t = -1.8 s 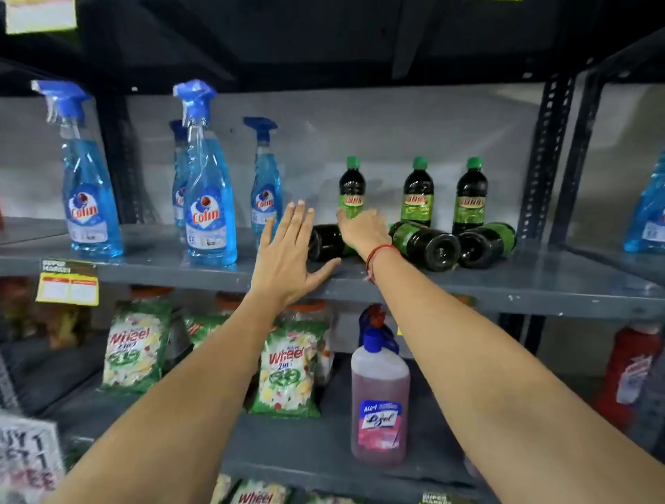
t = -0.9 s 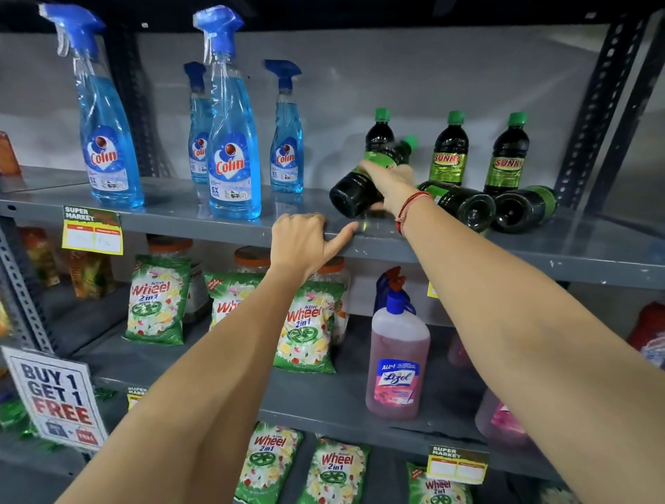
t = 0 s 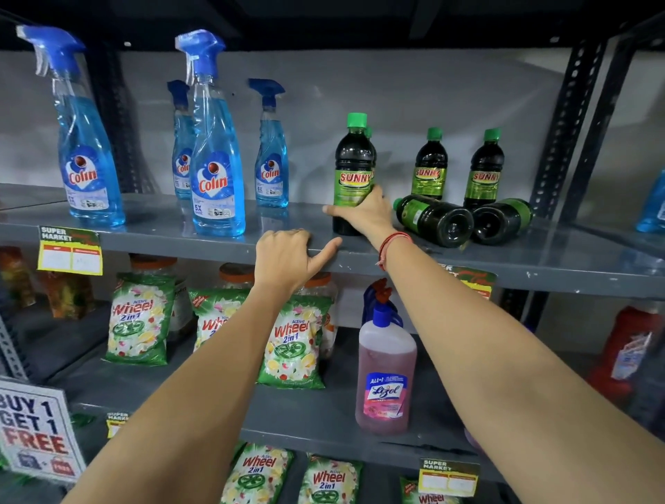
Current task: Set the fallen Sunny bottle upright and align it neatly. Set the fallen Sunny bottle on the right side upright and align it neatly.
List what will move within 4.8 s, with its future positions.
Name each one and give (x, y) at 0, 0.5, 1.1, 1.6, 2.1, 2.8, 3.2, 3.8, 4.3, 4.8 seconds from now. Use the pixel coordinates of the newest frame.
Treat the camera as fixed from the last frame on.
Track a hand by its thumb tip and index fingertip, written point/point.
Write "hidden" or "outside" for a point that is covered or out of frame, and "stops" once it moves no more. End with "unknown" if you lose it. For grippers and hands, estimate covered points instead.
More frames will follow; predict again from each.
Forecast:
dark Sunny bottle with green cap: (433, 220) (433, 220) (433, 220) (433, 220) (437, 219) (454, 183) stops
left hand: (337, 238)/(302, 254) (341, 241)/(307, 245) (348, 249)/(311, 248) (336, 223)/(311, 215) (429, 235)/(407, 259) (438, 239)/(409, 260) stops
right hand: (320, 206)/(361, 193) (324, 204)/(364, 191) (331, 213)/(352, 201) (419, 142)/(421, 156) (401, 218)/(426, 213) (421, 178)/(464, 158) (433, 149)/(461, 115) (430, 137)/(458, 128) (435, 157)/(454, 150) (437, 163)/(447, 166)

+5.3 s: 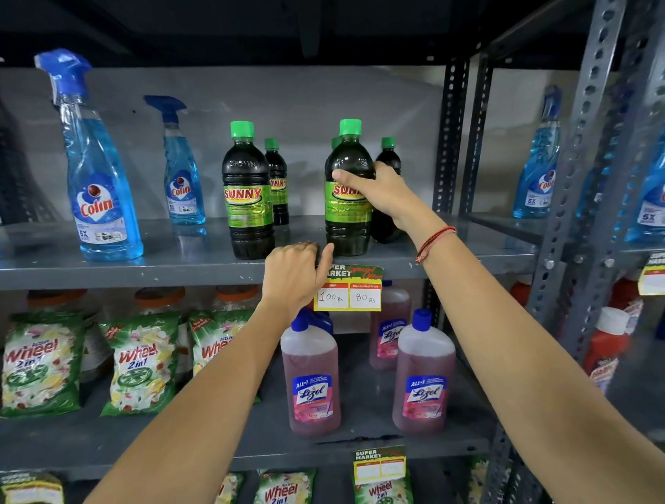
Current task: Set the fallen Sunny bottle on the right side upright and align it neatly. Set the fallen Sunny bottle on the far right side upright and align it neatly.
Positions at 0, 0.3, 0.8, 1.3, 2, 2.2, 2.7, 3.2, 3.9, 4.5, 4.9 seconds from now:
dark Sunny bottle with green cap: (384, 227) (384, 227) (403, 219) (417, 208) (421, 187) (417, 188) (414, 188) (418, 188) (429, 191) stops
left hand: (328, 243)/(312, 264) (329, 242)/(314, 259) (407, 247)/(395, 243) (415, 257)/(392, 261) (415, 255)/(394, 259) (414, 255)/(393, 259) (414, 256)/(393, 258) (415, 256)/(394, 260) (437, 246)/(406, 216) (440, 246)/(413, 227) (432, 247)/(410, 223)
right hand: (333, 171)/(346, 173) (353, 151)/(369, 158) (388, 202)/(400, 214) (402, 189)/(417, 199) (402, 211)/(422, 198) (392, 210)/(428, 192) (391, 225)/(410, 206) (390, 226)/(410, 211) (431, 233)/(436, 218) (439, 236)/(431, 227) (443, 227)/(449, 204)

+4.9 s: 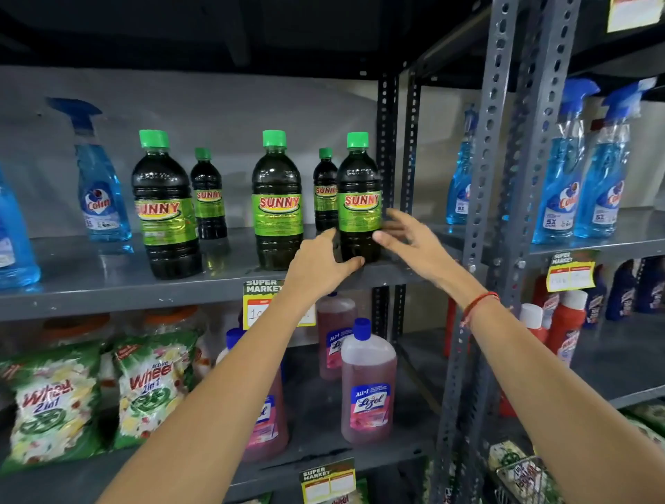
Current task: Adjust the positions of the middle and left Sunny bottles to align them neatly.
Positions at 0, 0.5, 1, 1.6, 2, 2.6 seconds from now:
left hand: (363, 257)/(342, 234) (252, 246)/(240, 224) (281, 263)/(274, 241) (156, 245)/(124, 213) (182, 273)/(175, 241) (178, 252)/(144, 218)
right hand: (372, 237)/(379, 214) (268, 230)/(299, 200) (266, 243)/(283, 218) (191, 216)/(212, 199) (154, 245)/(189, 217) (184, 226)/(207, 201)

